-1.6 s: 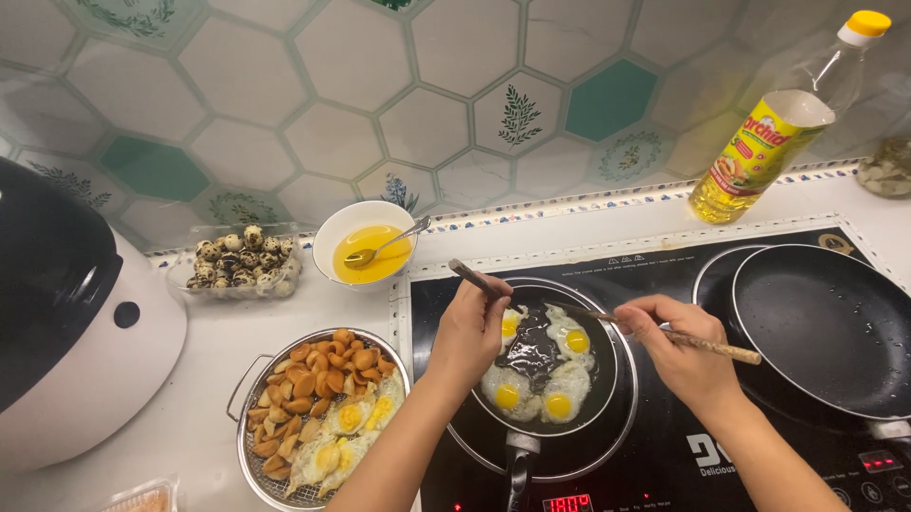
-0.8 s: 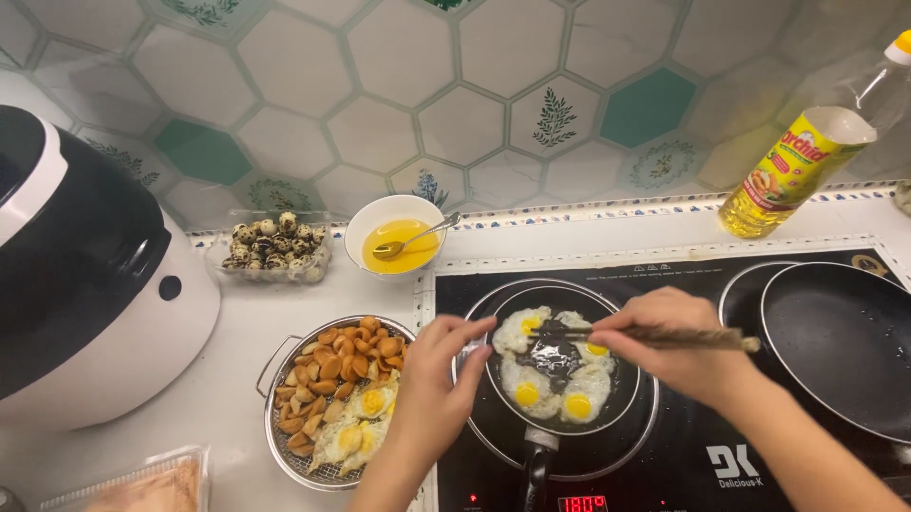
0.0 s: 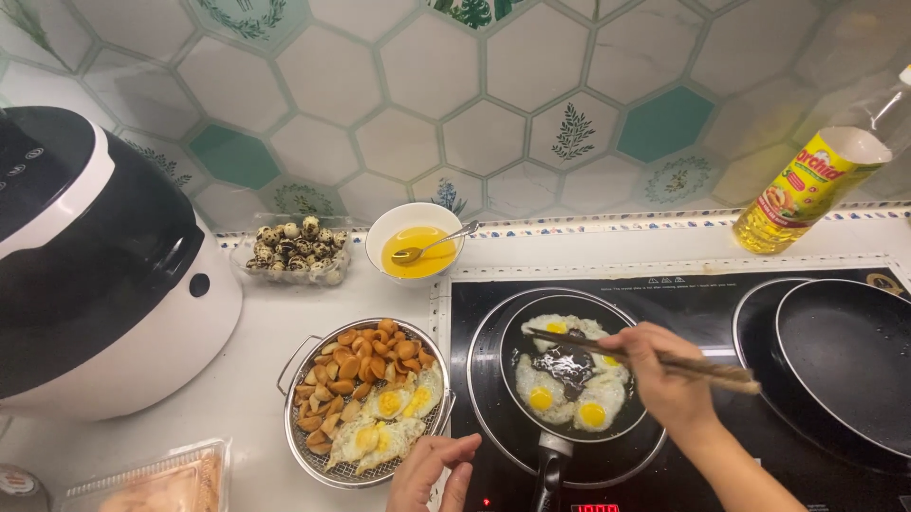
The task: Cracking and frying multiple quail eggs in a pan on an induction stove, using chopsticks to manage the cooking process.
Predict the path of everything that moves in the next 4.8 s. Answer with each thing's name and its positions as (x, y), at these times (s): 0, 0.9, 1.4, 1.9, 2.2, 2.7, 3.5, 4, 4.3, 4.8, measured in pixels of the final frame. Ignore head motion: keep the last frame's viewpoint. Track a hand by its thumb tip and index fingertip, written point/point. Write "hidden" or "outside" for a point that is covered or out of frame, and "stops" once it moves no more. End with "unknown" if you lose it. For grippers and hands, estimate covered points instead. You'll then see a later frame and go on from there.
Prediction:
wooden chopstick: (641, 360) (650, 366) (628, 387) (670, 366) (682, 369) (694, 388) (732, 386) (760, 372) (774, 381) (742, 369)
wooden chopstick: (638, 353) (644, 369) (622, 385) (670, 359) (682, 362) (694, 382) (732, 379) (745, 362) (590, 329) (601, 351)
fried quail egg: (541, 393) (541, 393) (541, 393) (538, 378) (530, 360) (533, 386) (541, 385) stops
left hand: (468, 462)/(481, 441) (479, 465)/(492, 443) (483, 472)/(498, 451) (465, 482)/(478, 461) (458, 482)/(471, 461) (491, 456)/(504, 433) (554, 370)/(569, 354) (659, 376)/(666, 370) (601, 355)/(614, 351) (601, 370)/(615, 367)
right hand: (626, 336)/(605, 344) (617, 360)/(611, 352) (592, 377)/(592, 383) (679, 323)/(646, 354) (688, 328)/(651, 358) (674, 359)/(653, 370) (693, 368)/(689, 373) (686, 376)/(693, 365) (720, 369)/(720, 384) (709, 353)/(706, 371)

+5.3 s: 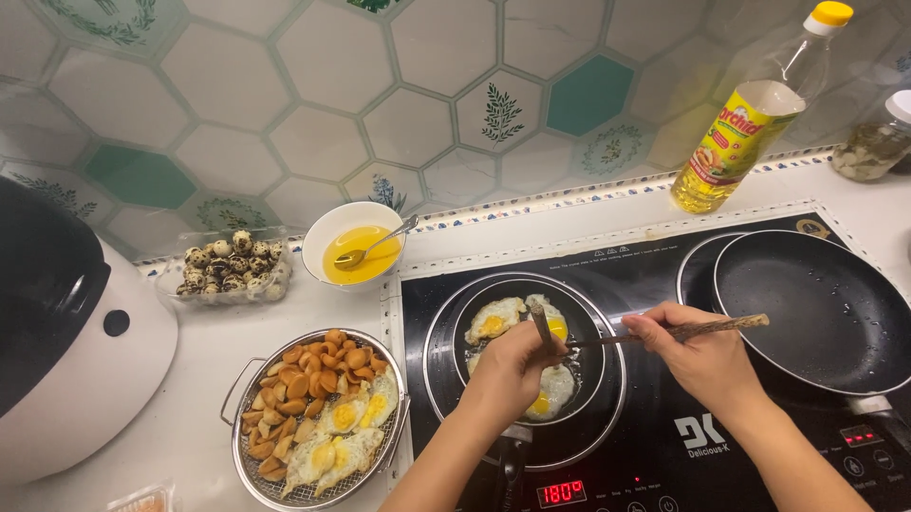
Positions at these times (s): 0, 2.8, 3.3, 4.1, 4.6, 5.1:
wooden chopstick: (666, 333) (691, 378) (665, 388) (636, 392) stops
wooden chopstick: (545, 334) (691, 369) (664, 381) (635, 385) stops
fried quail egg: (549, 393) (523, 399) (535, 403) stops
fried quail egg: (347, 459) (347, 459) (347, 459) (347, 459) (354, 452) (340, 479)
right hand: (631, 322)/(629, 334) (668, 352)/(650, 365) (622, 370)/(623, 383) (604, 375)/(598, 385) stops

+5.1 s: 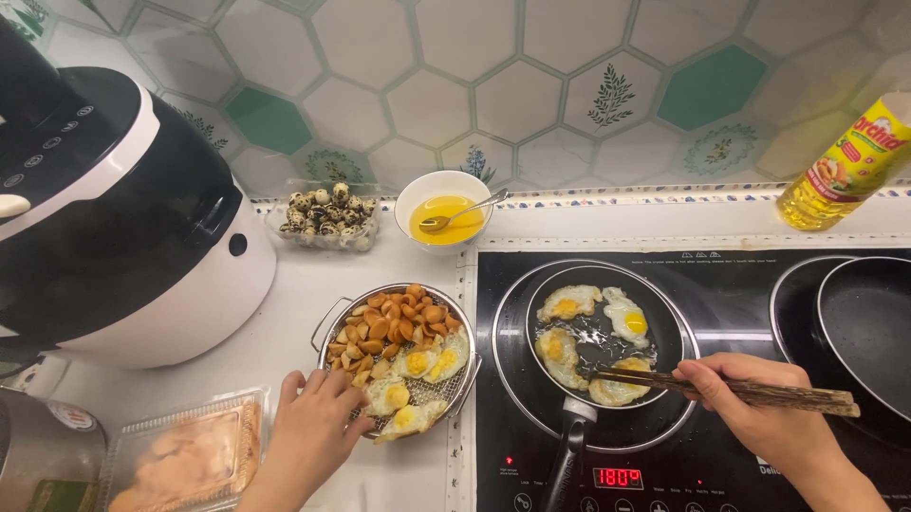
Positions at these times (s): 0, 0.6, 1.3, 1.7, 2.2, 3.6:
wooden chopstick: (726, 393) (729, 396) (733, 394) (732, 397) (737, 397) (751, 401)
wooden chopstick: (726, 385) (729, 389) (733, 386) (732, 390) (737, 390) (751, 394)
fried quail egg: (387, 395) (385, 397) (366, 415) stops
fried quail egg: (416, 363) (416, 363) (416, 363) (417, 363) (384, 402) hidden
left hand: (368, 416)/(357, 405) (357, 399)/(348, 410) (352, 438)/(343, 426) (388, 364)/(393, 364) (361, 405)/(345, 417) (459, 370)/(450, 354)
right hand: (688, 371)/(679, 381) (696, 373)/(684, 381) (697, 372)/(688, 382) (698, 376)/(688, 386) (702, 375)/(690, 384) (718, 379)/(706, 386)

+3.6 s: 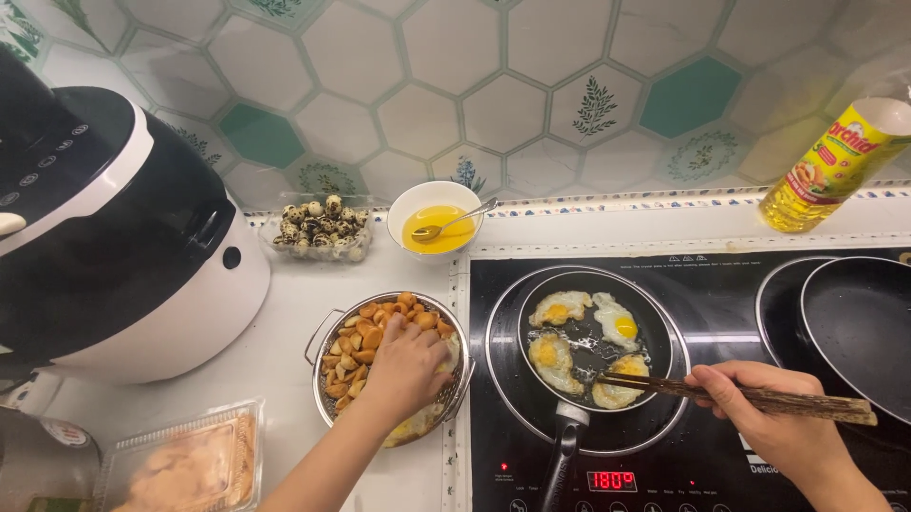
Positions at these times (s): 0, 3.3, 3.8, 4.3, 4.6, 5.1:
wooden chopstick: (735, 398) (724, 303) (760, 300) (780, 341) (774, 342) (763, 362)
wooden chopstick: (735, 391) (724, 296) (761, 293) (781, 334) (774, 335) (764, 355)
fried quail egg: (618, 323) (617, 329) (595, 297) (602, 314) stops
fried quail egg: (447, 356) (420, 408) stops
right hand: (703, 377)/(691, 385) (721, 266)/(690, 293) (753, 267)/(721, 288) (750, 311)/(731, 325) (727, 310)/(709, 323) (733, 340)/(714, 339)

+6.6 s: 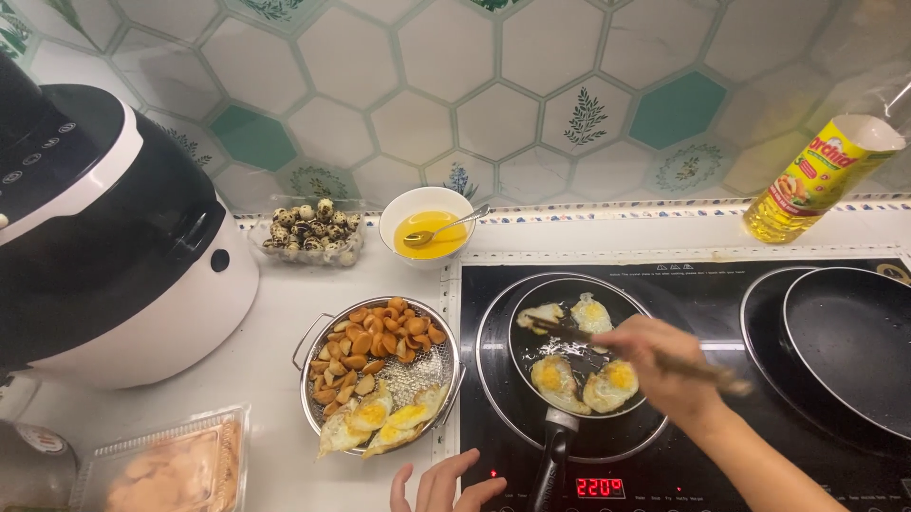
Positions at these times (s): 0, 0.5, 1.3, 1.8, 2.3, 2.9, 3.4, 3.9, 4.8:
wooden chopstick: (641, 356) (768, 315) (764, 327) (532, 368) (670, 378) (716, 430) (755, 413) (695, 426) (709, 434)
wooden chopstick: (638, 351) (765, 308) (763, 321) (530, 363) (665, 372) (710, 431) (749, 407) (690, 424) (704, 430)
fried quail egg: (539, 317) (606, 291) (641, 304) (411, 353) (400, 382) stops
fried quail egg: (611, 385) (611, 385) (611, 385) (611, 385) (611, 385) (607, 380) (621, 368) stops
left hand: (501, 487)/(506, 485) (509, 488)/(509, 487) (488, 500)/(491, 494) (410, 502)/(418, 491) (383, 477)/(388, 459) (380, 373)/(379, 370) (376, 378)/(374, 375) (376, 374)/(377, 374) (383, 373)/(380, 385)
right hand: (621, 342)/(599, 339) (795, 278)/(741, 297) (858, 300)/(789, 316) (524, 340)/(493, 359) (644, 358)/(622, 363) (665, 436)/(661, 419) (720, 395)/(707, 403) (642, 439)/(632, 414) (658, 451)/(644, 414)

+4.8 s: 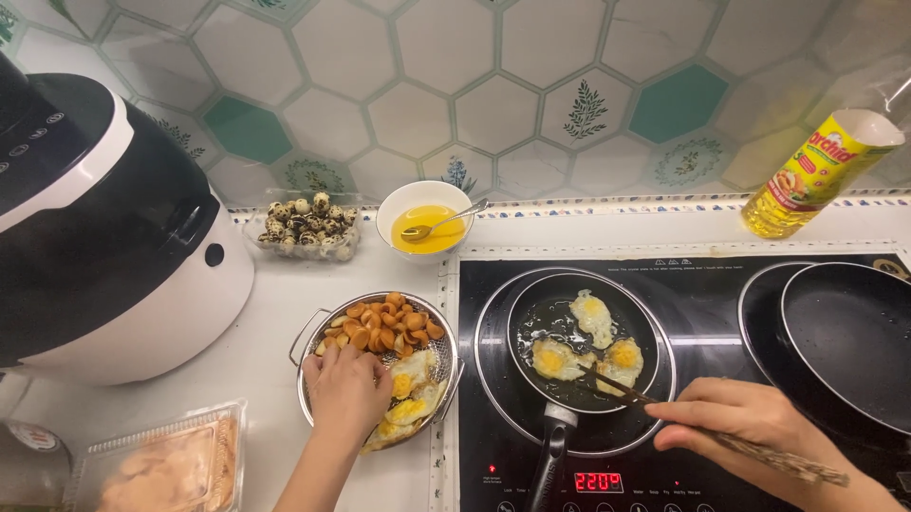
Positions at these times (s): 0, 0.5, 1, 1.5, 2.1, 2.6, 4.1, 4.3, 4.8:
wooden chopstick: (712, 431) (694, 434) (770, 447) (771, 418) (528, 402) (735, 364) (724, 430) (758, 411) (798, 369)
wooden chopstick: (706, 427) (691, 429) (767, 443) (768, 413) (525, 399) (728, 356) (719, 427) (755, 402) (798, 363)
fried quail egg: (558, 361) (558, 358) (627, 367) (645, 343) (423, 357) stops
fried quail egg: (621, 364) (621, 364) (621, 364) (621, 364) (621, 364) (621, 364) (617, 357) (606, 364) (644, 334)
left hand: (381, 369)/(377, 381) (370, 378)/(358, 372) (385, 418)/(373, 410) (376, 433)/(364, 427) (369, 431)/(362, 424) (405, 368)/(404, 360) (409, 381)/(397, 394) (414, 414)/(400, 434) (384, 451)/(374, 440)
right hand: (660, 448)/(646, 411) (663, 435)/(647, 416) (755, 458)/(734, 435) (757, 431)/(738, 413) (493, 420)/(493, 398) (690, 358)/(679, 350) (681, 416)/(685, 429) (751, 376)/(718, 395) (889, 336)/(822, 366)

